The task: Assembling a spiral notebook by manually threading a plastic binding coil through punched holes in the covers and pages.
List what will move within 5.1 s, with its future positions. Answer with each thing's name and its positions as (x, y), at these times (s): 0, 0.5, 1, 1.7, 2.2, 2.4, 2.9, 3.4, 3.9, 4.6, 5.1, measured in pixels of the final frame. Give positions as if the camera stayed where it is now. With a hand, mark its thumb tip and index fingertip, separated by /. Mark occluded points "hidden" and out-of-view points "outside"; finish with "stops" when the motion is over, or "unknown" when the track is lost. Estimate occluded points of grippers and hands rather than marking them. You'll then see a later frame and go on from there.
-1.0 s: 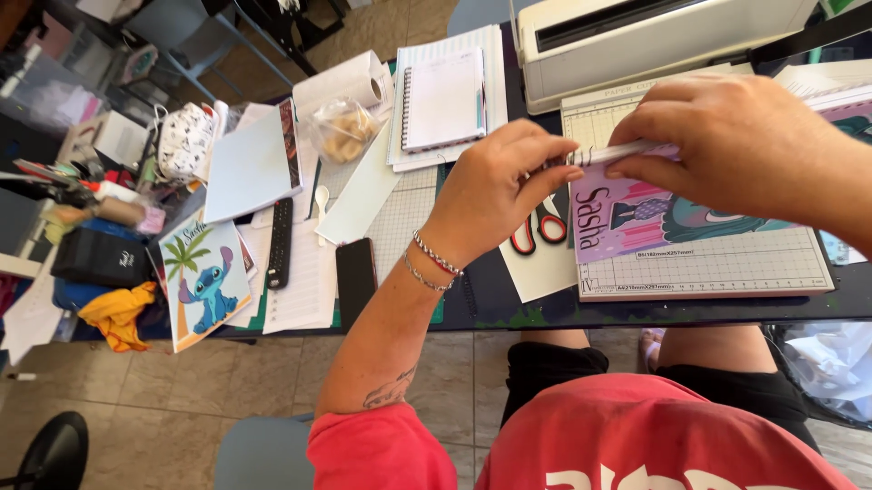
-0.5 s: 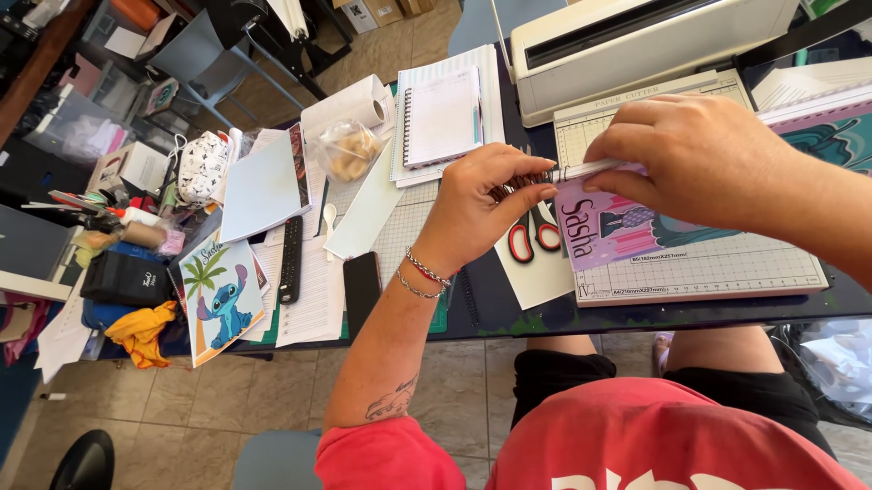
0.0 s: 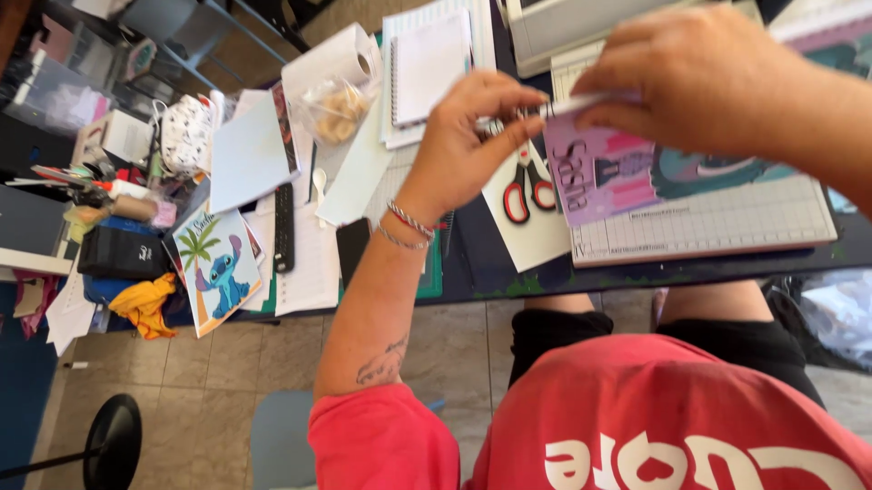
pink and teal Sasha notebook (covers and pages): (688, 152) (687, 142) (723, 158) (679, 217) (664, 229) (664, 220) (691, 162) (697, 145) (701, 139) (690, 145) (690, 142)
black plastic binding coil: (501, 125) (513, 123) (530, 170) (582, 293) (523, 308) (521, 291) (512, 186) (505, 140) (513, 128) (511, 133) (507, 135)
left hand: (540, 124)/(544, 100) (545, 111)/(555, 94) (578, 169)/(571, 148) (578, 306)/(574, 300) (579, 315)/(575, 302) (583, 294)/(571, 266) (558, 181)/(562, 162) (554, 127)/(560, 120) (562, 114)/(568, 107) (565, 116)/(572, 108) (556, 123)/(562, 109)
right hand: (587, 116)/(585, 95) (593, 102)/(587, 83) (605, 146)/(600, 133) (646, 308)/(660, 305) (643, 329)/(653, 326) (631, 307)/(643, 288) (593, 175)/(620, 139) (595, 136)/(602, 73) (602, 125)/(608, 61) (593, 122)/(604, 99) (598, 125)/(603, 97)

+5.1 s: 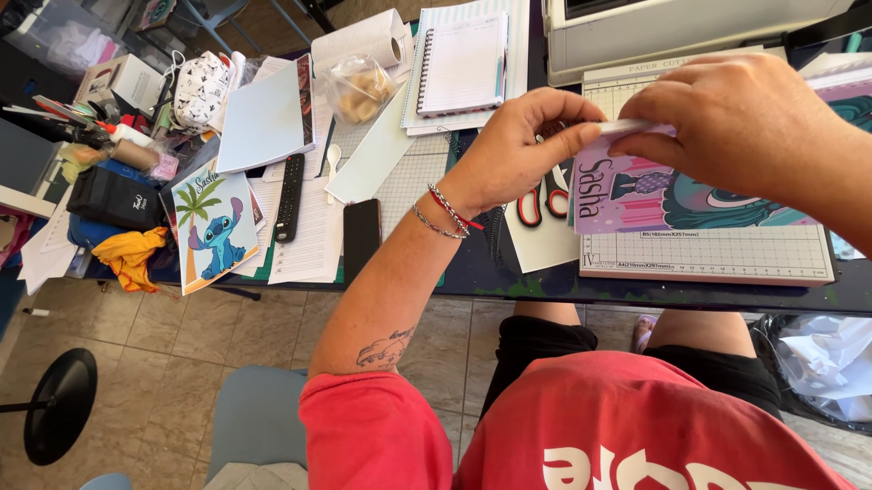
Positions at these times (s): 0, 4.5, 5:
pink and teal Sasha notebook (covers and pages): (715, 174) (715, 209) (707, 206)
black plastic binding coil: (542, 139) (515, 174) (515, 174)
left hand: (594, 134)/(600, 122) (609, 283)/(601, 242) (604, 277)/(600, 244)
right hand: (629, 144)/(637, 118) (794, 314)/(790, 245) (750, 283)/(749, 238)

